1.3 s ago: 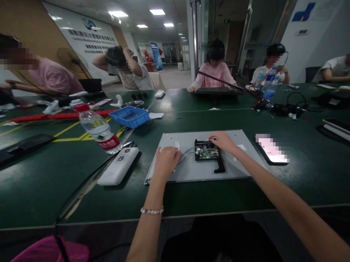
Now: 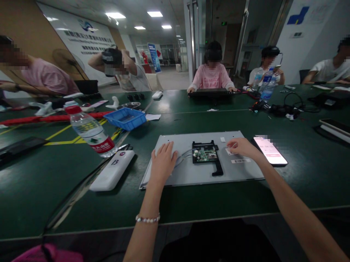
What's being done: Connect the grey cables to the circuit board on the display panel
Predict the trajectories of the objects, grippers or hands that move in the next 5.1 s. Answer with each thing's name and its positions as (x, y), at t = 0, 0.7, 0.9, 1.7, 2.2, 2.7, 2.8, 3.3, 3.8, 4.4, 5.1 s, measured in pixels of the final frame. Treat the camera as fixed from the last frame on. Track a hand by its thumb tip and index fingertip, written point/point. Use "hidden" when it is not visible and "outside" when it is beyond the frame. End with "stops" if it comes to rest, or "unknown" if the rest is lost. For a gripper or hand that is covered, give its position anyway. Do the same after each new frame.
small white tape square: (223, 139) (223, 139) (223, 139) (216, 138) hidden hidden hidden hidden (205, 142) stops
small translucent white tape piece: hidden hidden hidden hidden hidden hidden hidden hidden (228, 148) (229, 147) (218, 153)
left hand: (176, 152)/(175, 143) (200, 145)/(201, 137) (200, 146)/(201, 139) (203, 150)/(201, 142) (203, 150)/(201, 145) (203, 150)/(201, 145) (203, 150)/(201, 144) (203, 149)/(201, 144) (202, 149)/(200, 143) (201, 149)/(201, 143) (201, 149)/(207, 142)
right hand: (230, 150)/(227, 147) (229, 149)/(227, 146) (229, 147)/(227, 145) (216, 138)/(213, 138) (209, 143)/(208, 145) (208, 143)/(207, 145) (207, 143)/(206, 144) (226, 142)/(223, 138) (231, 150)/(227, 146) (232, 148)/(229, 145) (220, 153)/(218, 154)

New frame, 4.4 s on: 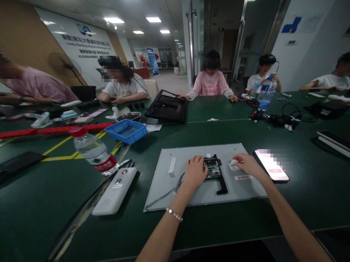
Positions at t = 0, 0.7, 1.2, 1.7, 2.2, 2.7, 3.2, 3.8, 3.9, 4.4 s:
long white tape strip: (172, 165) (172, 165) (172, 165) (172, 165) (173, 160) (180, 170) (182, 176) hidden hidden hidden
small translucent white tape piece: (234, 162) (223, 169) (221, 169) (223, 167) (223, 167) (227, 160) hidden hidden hidden hidden
left hand: (206, 165)/(206, 158) (207, 166)/(213, 158) (218, 176)/(223, 172) (208, 167)/(213, 160) (173, 163)/(178, 158) (176, 161)/(177, 160) (180, 171)/(181, 164) (185, 184)/(186, 174) (186, 184)/(185, 174) (192, 187)/(186, 175)
right hand: (236, 163)/(233, 159) (225, 169)/(223, 169) (223, 170)/(221, 169) (226, 166)/(223, 166) (227, 166)/(223, 166) (228, 161)/(224, 160) (196, 190)/(186, 180) (188, 220)/(185, 193) (188, 221)/(185, 194) (224, 186)/(218, 178)

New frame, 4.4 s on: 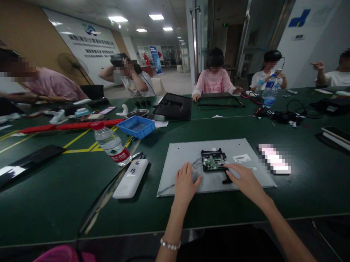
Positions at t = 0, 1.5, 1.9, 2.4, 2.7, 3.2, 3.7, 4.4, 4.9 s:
long white tape strip: hidden (184, 164) (177, 161) (177, 163) stops
small white tape square: (213, 149) (212, 149) (226, 147) (227, 147) (227, 147) (227, 147) (225, 145) (204, 148) (204, 148)
left hand: (199, 176)/(193, 165) (187, 173)/(191, 168) (182, 171)/(184, 163) (183, 171)/(182, 164) (188, 169)/(188, 162) (209, 154)/(204, 145) (208, 158)/(204, 145) stops
right hand: (228, 174)/(222, 167) (216, 150)/(213, 150) (230, 148)/(227, 148) (234, 150)/(230, 148) (234, 150)/(230, 148) (233, 150)/(229, 147) (229, 147)/(226, 147) (208, 151)/(205, 152) (209, 151)/(205, 151)

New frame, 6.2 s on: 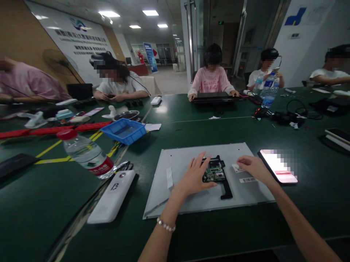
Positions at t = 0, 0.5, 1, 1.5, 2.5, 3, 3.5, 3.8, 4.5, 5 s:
small translucent white tape piece: (236, 166) (227, 173) (228, 173) (228, 175) hidden hidden (230, 176) (230, 176) (227, 173) (229, 172)
left hand: (215, 186)/(212, 158) (224, 185)/(227, 175) (224, 185)/(228, 177) (224, 186)/(229, 179) (226, 186)/(230, 178) (226, 187)/(231, 172) (224, 185)/(230, 172) (224, 185)/(230, 172) (223, 184)/(228, 172) (222, 183)/(227, 171)
right hand: (239, 165)/(237, 164) (229, 171)/(228, 170) (229, 174)/(227, 172) (230, 176)/(228, 176) (232, 178)/(228, 176) (233, 180)/(228, 176) (232, 181)/(228, 174) (232, 180)/(228, 173) (230, 176)/(226, 174) (233, 172)/(229, 165)

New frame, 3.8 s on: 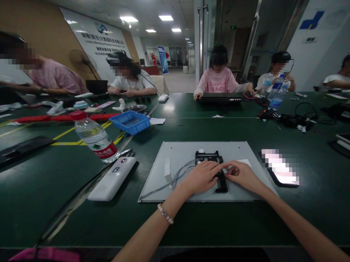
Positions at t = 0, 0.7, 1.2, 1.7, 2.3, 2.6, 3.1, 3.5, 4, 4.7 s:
left hand: (218, 178)/(225, 166) (217, 177)/(223, 166) (216, 176)/(223, 165) (191, 154)/(195, 143) (177, 149)/(179, 139) (176, 149)/(178, 140) (175, 149)/(176, 141) (173, 149)/(174, 141) (165, 149)/(165, 140) (167, 160)/(170, 160)
right hand: (227, 175)/(223, 168) (225, 171)/(222, 169) (228, 166)/(225, 160) (246, 154)/(244, 148) (266, 155)/(278, 139) (268, 149)/(280, 132) (268, 149)/(280, 133) (267, 153)/(279, 137) (265, 156)/(276, 143) (229, 164)/(225, 151)

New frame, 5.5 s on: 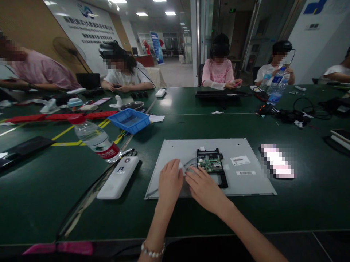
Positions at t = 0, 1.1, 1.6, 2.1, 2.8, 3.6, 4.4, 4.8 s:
long white tape strip: (182, 169) (183, 171) (174, 152) (176, 155) stops
small white tape square: (202, 148) (202, 148) (202, 148) (202, 148) (220, 141) (224, 147) stops
small translucent white tape piece: (226, 167) (227, 164) (233, 160) hidden hidden hidden hidden hidden
left hand: (180, 170)/(182, 161) (188, 178)/(189, 169) (175, 163)/(180, 159) (179, 167)/(182, 162) (179, 167)/(181, 161) (179, 166)/(181, 159) (182, 162)/(185, 153) (204, 152)/(206, 142)
right hand: (191, 188)/(183, 178) (232, 166)/(228, 160) (236, 161)/(234, 160) (209, 153)/(208, 147) (221, 145)/(219, 145) (234, 155)/(230, 150) (236, 153)/(233, 150) (226, 151)/(223, 148)

